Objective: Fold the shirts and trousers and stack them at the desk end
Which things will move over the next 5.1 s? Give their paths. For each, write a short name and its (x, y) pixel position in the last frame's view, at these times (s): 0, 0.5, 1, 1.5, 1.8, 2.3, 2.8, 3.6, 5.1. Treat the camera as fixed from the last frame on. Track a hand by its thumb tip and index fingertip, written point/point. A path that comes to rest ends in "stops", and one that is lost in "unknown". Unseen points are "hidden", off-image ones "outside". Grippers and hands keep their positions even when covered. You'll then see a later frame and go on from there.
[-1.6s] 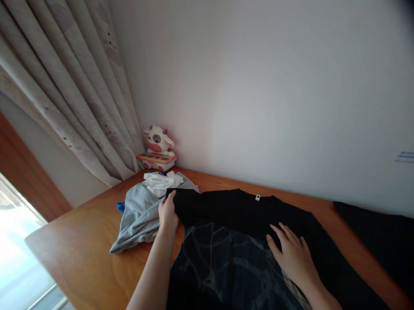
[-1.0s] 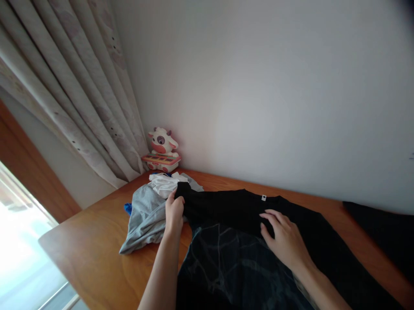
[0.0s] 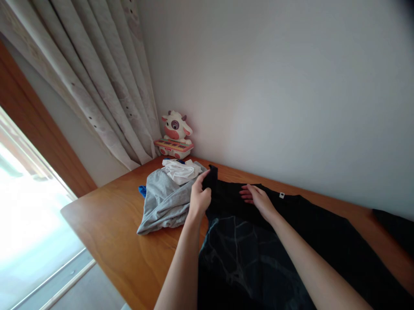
black T-shirt with patterned band: (275, 254) (293, 265) (299, 276) (304, 278) (313, 282) (332, 291) (336, 292) stops
left hand: (211, 192)/(212, 171) (231, 197)/(234, 198) (226, 215)/(223, 212) (237, 226)/(228, 212) (233, 208)/(235, 201) (255, 204)/(246, 191) (267, 213)/(252, 194) (260, 207)/(244, 191) (292, 228)/(294, 229)
right hand: (247, 184)/(242, 189) (252, 206)/(253, 203) (261, 212)/(262, 211) (259, 232)/(270, 237) (262, 232)/(271, 243) (263, 239)/(272, 246) (278, 234)/(283, 233) (282, 236)/(278, 222) (317, 231)/(304, 223)

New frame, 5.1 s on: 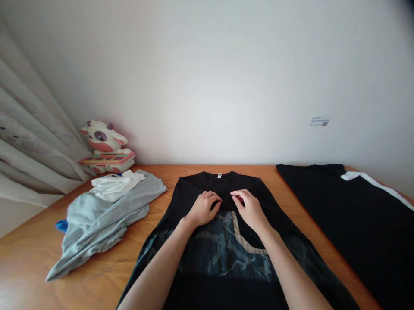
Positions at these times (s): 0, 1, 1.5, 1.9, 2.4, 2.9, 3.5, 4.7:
left hand: (219, 203)/(223, 202) (210, 198)/(205, 189) (236, 219)/(240, 212) (212, 191)/(213, 188) (210, 195)/(201, 184) (211, 193)/(203, 183) (205, 185)/(205, 189) (140, 286)/(145, 268)
right hand: (234, 198)/(228, 195) (232, 201)/(231, 194) (253, 189)/(250, 183) (243, 188)/(245, 183) (232, 192)/(240, 181) (236, 192)/(236, 189) (230, 201)/(235, 189) (329, 275)/(314, 262)

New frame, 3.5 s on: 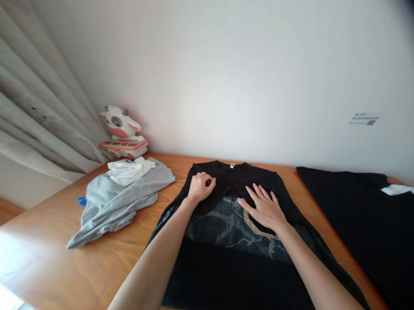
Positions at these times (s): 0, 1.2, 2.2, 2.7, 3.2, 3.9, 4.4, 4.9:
black T-shirt with patterned band: (233, 232) (244, 260) (241, 268) (237, 274) (241, 253) (236, 242) (234, 278) (235, 282)
left hand: (215, 180)/(214, 185) (144, 274)/(150, 256) outside/(153, 265) outside/(118, 302) (139, 199)/(153, 202) (145, 247)/(129, 256) (164, 235)/(160, 223) (156, 205)/(157, 206)
right hand: (240, 201)/(246, 188) outside/(339, 287) outside unknown

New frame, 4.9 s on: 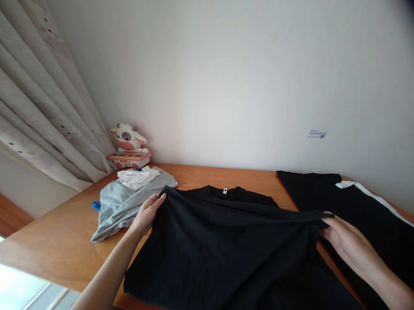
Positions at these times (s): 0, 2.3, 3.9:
left hand: (169, 197)/(168, 201) (161, 223)/(157, 219) (183, 184)/(179, 182)
right hand: (315, 216)/(312, 218) (316, 242)/(312, 238) (273, 194)/(277, 193)

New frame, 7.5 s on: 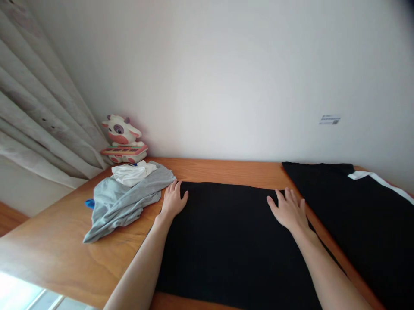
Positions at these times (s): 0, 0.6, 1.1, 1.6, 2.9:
left hand: (185, 190)/(183, 180) (222, 211)/(220, 198) (222, 212)/(220, 199) (222, 212)/(220, 198) (231, 263)/(233, 231)
right hand: (271, 196)/(278, 189) (237, 210)/(238, 199) (237, 210)/(237, 199) (237, 210)/(238, 199) (244, 271)/(238, 234)

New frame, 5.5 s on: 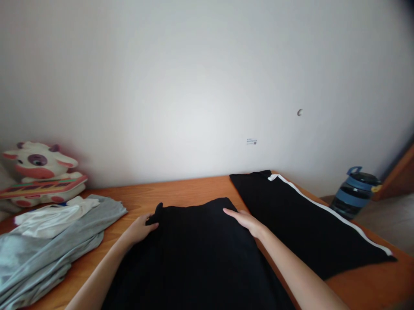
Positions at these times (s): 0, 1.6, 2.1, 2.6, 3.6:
black T-shirt with patterned band: (194, 257) (302, 216) (293, 220) stops
left hand: (157, 225)/(156, 220) (329, 274)/(321, 271) (339, 298)/(324, 256) (211, 233)/(215, 226) (118, 228)/(124, 217)

